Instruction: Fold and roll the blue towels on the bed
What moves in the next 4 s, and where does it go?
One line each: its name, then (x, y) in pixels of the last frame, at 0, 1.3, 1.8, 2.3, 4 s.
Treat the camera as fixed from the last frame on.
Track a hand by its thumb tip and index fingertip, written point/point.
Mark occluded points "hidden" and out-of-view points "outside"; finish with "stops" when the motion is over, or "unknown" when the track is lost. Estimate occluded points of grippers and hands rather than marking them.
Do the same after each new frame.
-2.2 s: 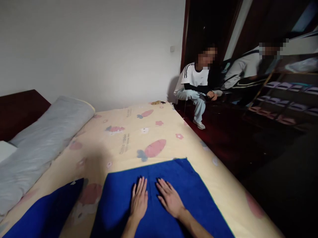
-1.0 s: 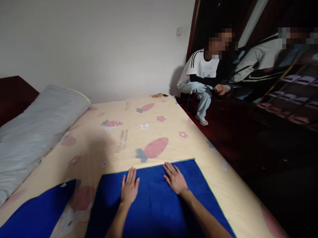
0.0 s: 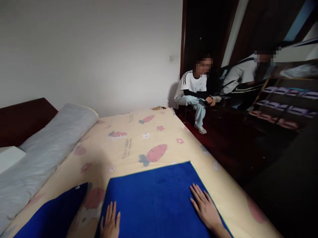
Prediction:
blue towel with green trim: (157, 204) (155, 208) (159, 214) (161, 208) (169, 228)
right hand: (188, 199)/(188, 186) (210, 230)/(209, 212) outside/(156, 236) outside/(148, 230) (218, 236)/(211, 232)

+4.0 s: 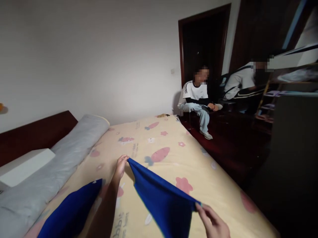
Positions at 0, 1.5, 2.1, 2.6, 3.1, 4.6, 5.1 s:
blue towel with green trim: (165, 202) (148, 179) (161, 213) (163, 213) stops
left hand: (129, 156)/(128, 159) (109, 171)/(104, 171) outside outside (154, 218)/(155, 202) (159, 230)/(157, 213) (160, 237)/(157, 219)
right hand: (198, 204)/(197, 206) (181, 150)/(184, 152) (213, 232)/(210, 233) outside (174, 218)/(168, 205) (174, 225)/(171, 209) (174, 232)/(173, 214)

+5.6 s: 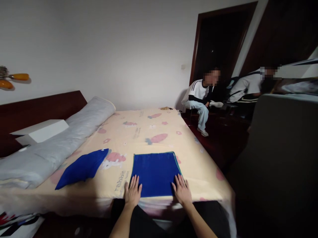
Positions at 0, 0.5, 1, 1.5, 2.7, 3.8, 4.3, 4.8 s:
left hand: (140, 185)/(139, 177) (152, 181)/(153, 172) (151, 175)/(152, 165) (141, 161)/(140, 155) (140, 173)/(141, 167) unknown
right hand: (172, 184)/(175, 176) (165, 180)/(164, 172) (163, 174)/(160, 167) (169, 161)/(170, 156) (177, 172)/(175, 167) (190, 190)/(187, 191) (189, 185)/(185, 185) (188, 183)/(184, 182)

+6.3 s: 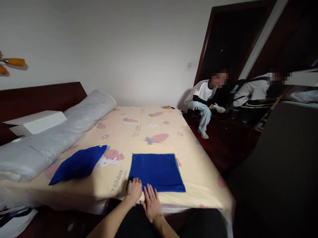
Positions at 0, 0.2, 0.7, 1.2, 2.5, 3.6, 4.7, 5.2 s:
left hand: (140, 188)/(141, 183) (146, 199)/(150, 187) (140, 214)/(143, 186) (139, 204)/(138, 185) (136, 183)/(133, 174) (131, 185)/(133, 184) (150, 181)/(154, 178) (150, 181)/(153, 180)
right hand: (143, 202)/(144, 188) (145, 202)/(143, 188) (160, 202)/(156, 190) (179, 197)/(176, 189) (174, 190)/(174, 181) (182, 185)/(179, 182) (161, 184)/(158, 182) (162, 184)/(158, 180)

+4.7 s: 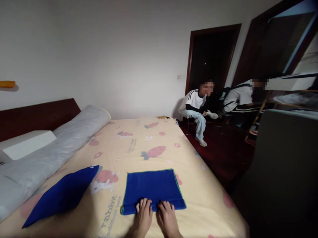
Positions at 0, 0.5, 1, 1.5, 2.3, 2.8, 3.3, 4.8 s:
blue towel with green trim: (152, 191) (152, 190) (153, 189) (151, 190) (153, 189) (152, 190) (153, 190) (153, 203)
left hand: (148, 206)/(152, 202) (147, 207)/(151, 204) (131, 204)/(132, 199) (123, 202)/(124, 198) (144, 198)/(148, 189) (122, 197)/(122, 189) (148, 219)/(150, 206) (117, 228)/(121, 224)
right hand: (161, 210)/(157, 208) (162, 210)/(157, 204) (165, 207)/(162, 200) (172, 198)/(171, 191) (157, 203)/(153, 195) (174, 192)/(173, 186) (159, 217)/(156, 203) (189, 219)/(186, 217)

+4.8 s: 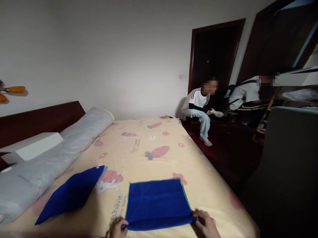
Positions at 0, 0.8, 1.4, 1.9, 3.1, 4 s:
left hand: (123, 227)/(127, 224) (151, 216)/(155, 207) (146, 213)/(150, 204) (133, 201)/(134, 195) (134, 228)/(139, 212) (126, 218)/(128, 217)
right hand: (195, 220)/(192, 218) (167, 216)/(161, 207) (168, 216)/(162, 204) (179, 198)/(176, 191) (185, 224)/(177, 211) (191, 208)/(188, 208)

